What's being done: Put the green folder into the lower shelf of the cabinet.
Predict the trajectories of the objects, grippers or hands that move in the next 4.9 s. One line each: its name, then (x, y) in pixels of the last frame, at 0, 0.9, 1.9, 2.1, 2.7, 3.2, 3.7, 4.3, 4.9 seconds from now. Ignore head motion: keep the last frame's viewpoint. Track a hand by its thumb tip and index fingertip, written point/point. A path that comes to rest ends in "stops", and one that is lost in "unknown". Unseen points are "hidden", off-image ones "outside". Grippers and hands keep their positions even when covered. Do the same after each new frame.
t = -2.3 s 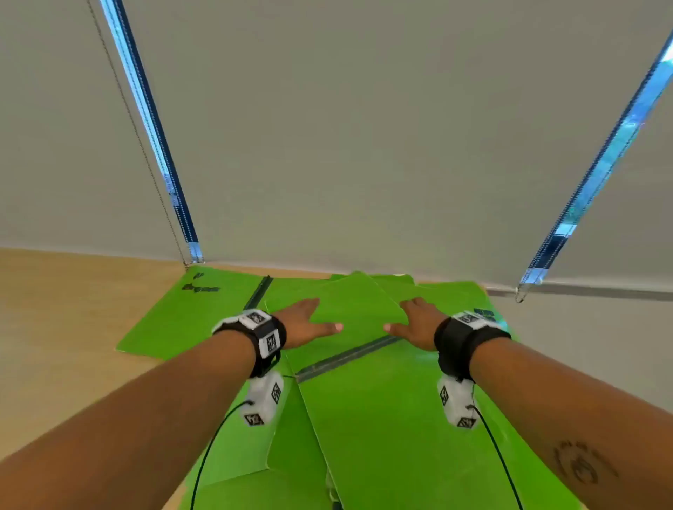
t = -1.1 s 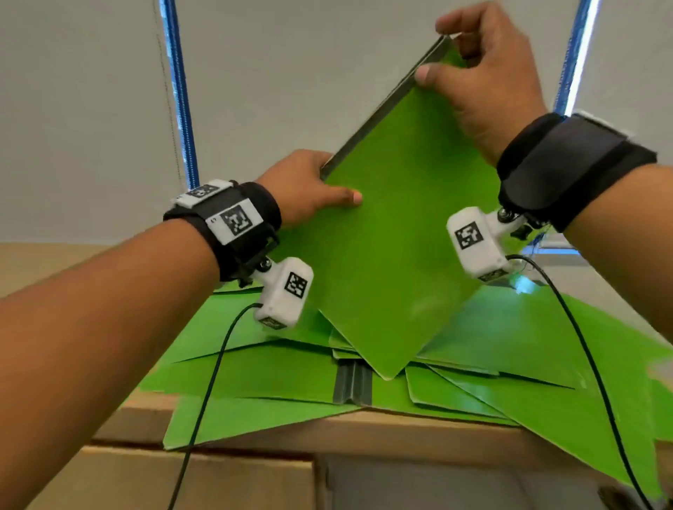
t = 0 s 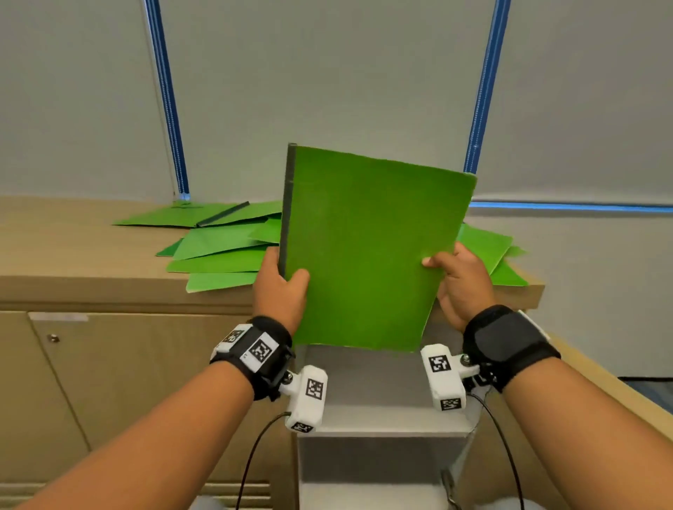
plain green folder: (370, 250) (367, 382) (355, 385) (349, 378) (346, 372) (353, 375) stops
plain green folder: (372, 231) (372, 231) (372, 231) (372, 231) (372, 231) (372, 231) (372, 231) (372, 231) (404, 182)
left hand: (303, 272)/(302, 261) (314, 391)/(316, 387) (344, 453)/(350, 403) (346, 447)/(350, 397) (338, 431)/(350, 399) (349, 396)/(346, 363) (339, 320)/(344, 303) (346, 261)/(347, 238) (388, 219)/(382, 221)
right hand: (422, 266)/(421, 248) (412, 380)/(400, 361) (378, 402)/(386, 379) (366, 428)/(371, 390) (368, 439)/(358, 393) (353, 382)/(356, 353) (338, 329)/(331, 292) (381, 255)/(386, 254) (385, 200)/(390, 200)

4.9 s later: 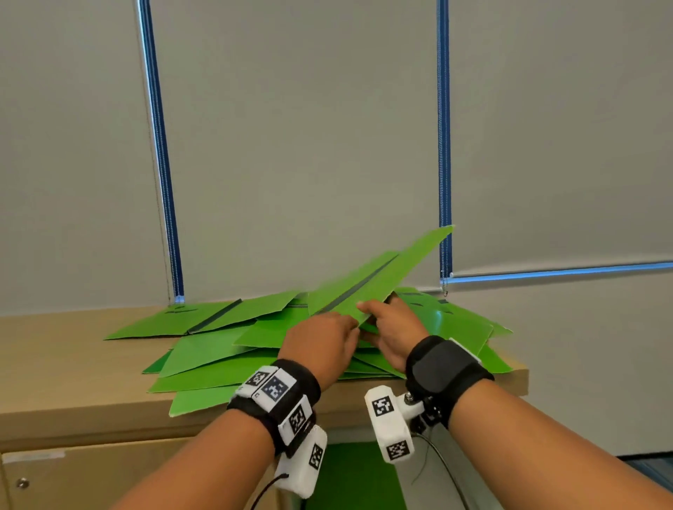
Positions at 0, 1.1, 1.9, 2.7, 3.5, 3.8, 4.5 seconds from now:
plain green folder: (376, 280) (314, 300) (344, 501) (368, 509) (352, 498) (352, 497) (349, 494)
left hand: (360, 325)/(356, 325) (212, 322)/(224, 322) outside outside outside outside outside
right hand: (356, 306)/(362, 304) (372, 312)/(369, 287) (395, 499)/(385, 480) (413, 507)/(410, 482) outside/(400, 492) outside/(395, 489) (389, 509)/(388, 483)

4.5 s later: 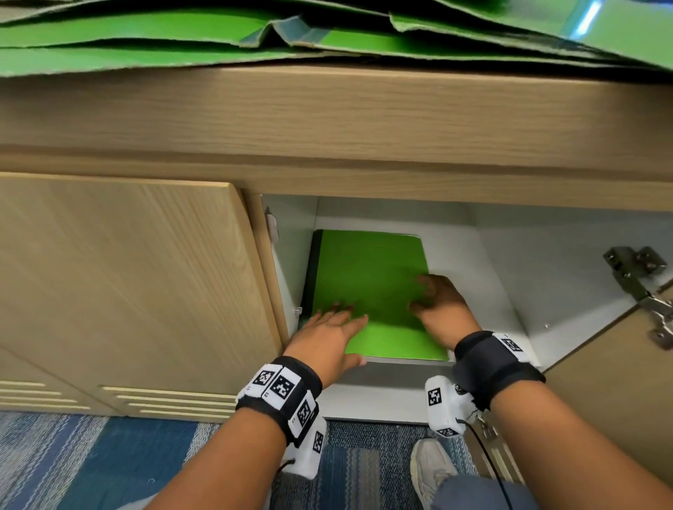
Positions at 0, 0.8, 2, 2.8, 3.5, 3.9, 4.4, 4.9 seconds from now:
plain green folder: outside outside outside hidden hidden (399, 325) (401, 320) (403, 299)
left hand: (364, 354)/(368, 309) (403, 195)/(419, 119) unknown
right hand: (411, 307)/(415, 281) (435, 159)/(389, 116) unknown

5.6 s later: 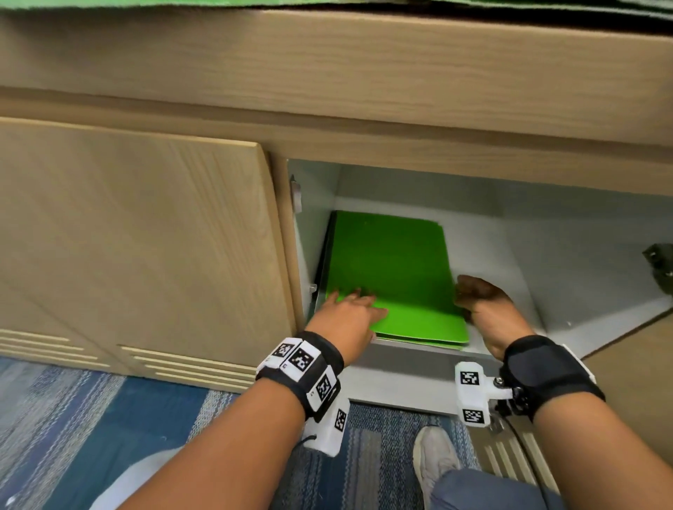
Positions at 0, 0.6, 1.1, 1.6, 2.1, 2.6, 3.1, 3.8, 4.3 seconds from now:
plain green folder: outside outside outside outside outside (637, 51) outside outside outside
left hand: (371, 331)/(388, 304) (358, 336)/(375, 306) (362, 333)/(379, 297) (396, 277)/(412, 218) unknown
right hand: (457, 303)/(452, 280) (423, 308)/(431, 286) (422, 308)/(442, 278) (437, 248)/(422, 229) unknown

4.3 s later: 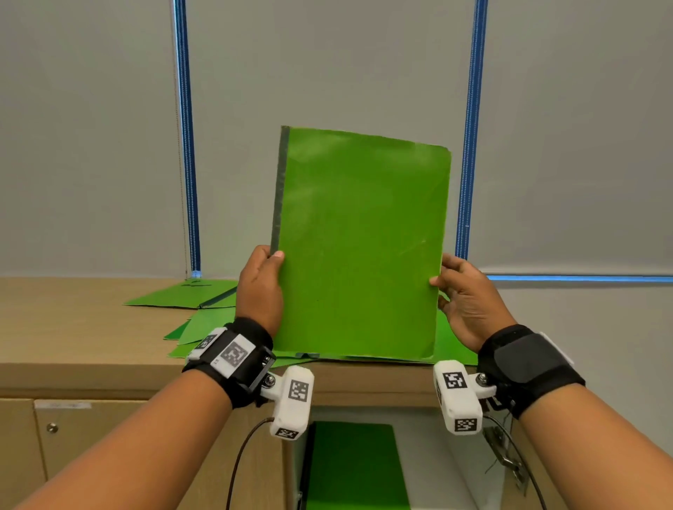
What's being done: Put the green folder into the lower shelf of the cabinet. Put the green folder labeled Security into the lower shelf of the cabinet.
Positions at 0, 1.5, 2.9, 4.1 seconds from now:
plain green folder: (360, 244) (369, 501) (357, 482) (355, 436)
left hand: (280, 254)/(282, 271) (328, 507)/(308, 476) outside/(350, 505) (360, 330)/(359, 315)
right hand: (432, 281)/(426, 256) (413, 495)/(410, 470) (378, 492)/(387, 473) (360, 312)/(350, 297)

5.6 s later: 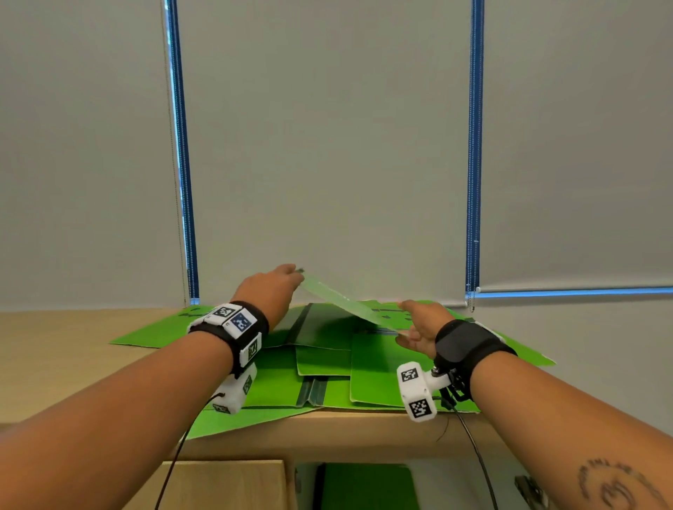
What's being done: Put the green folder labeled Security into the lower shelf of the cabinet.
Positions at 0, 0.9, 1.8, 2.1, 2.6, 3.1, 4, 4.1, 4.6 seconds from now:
green folder labeled Security: (347, 303) (362, 281) (366, 355) (373, 468) outside outside outside outside outside
left hand: (275, 290)/(302, 275) (256, 300)/(268, 251) (278, 402)/(286, 408) outside outside outside outside outside outside
right hand: (395, 306)/(402, 311) (399, 311)/(398, 303) (436, 410)/(422, 382) outside outside outside outside outside outside

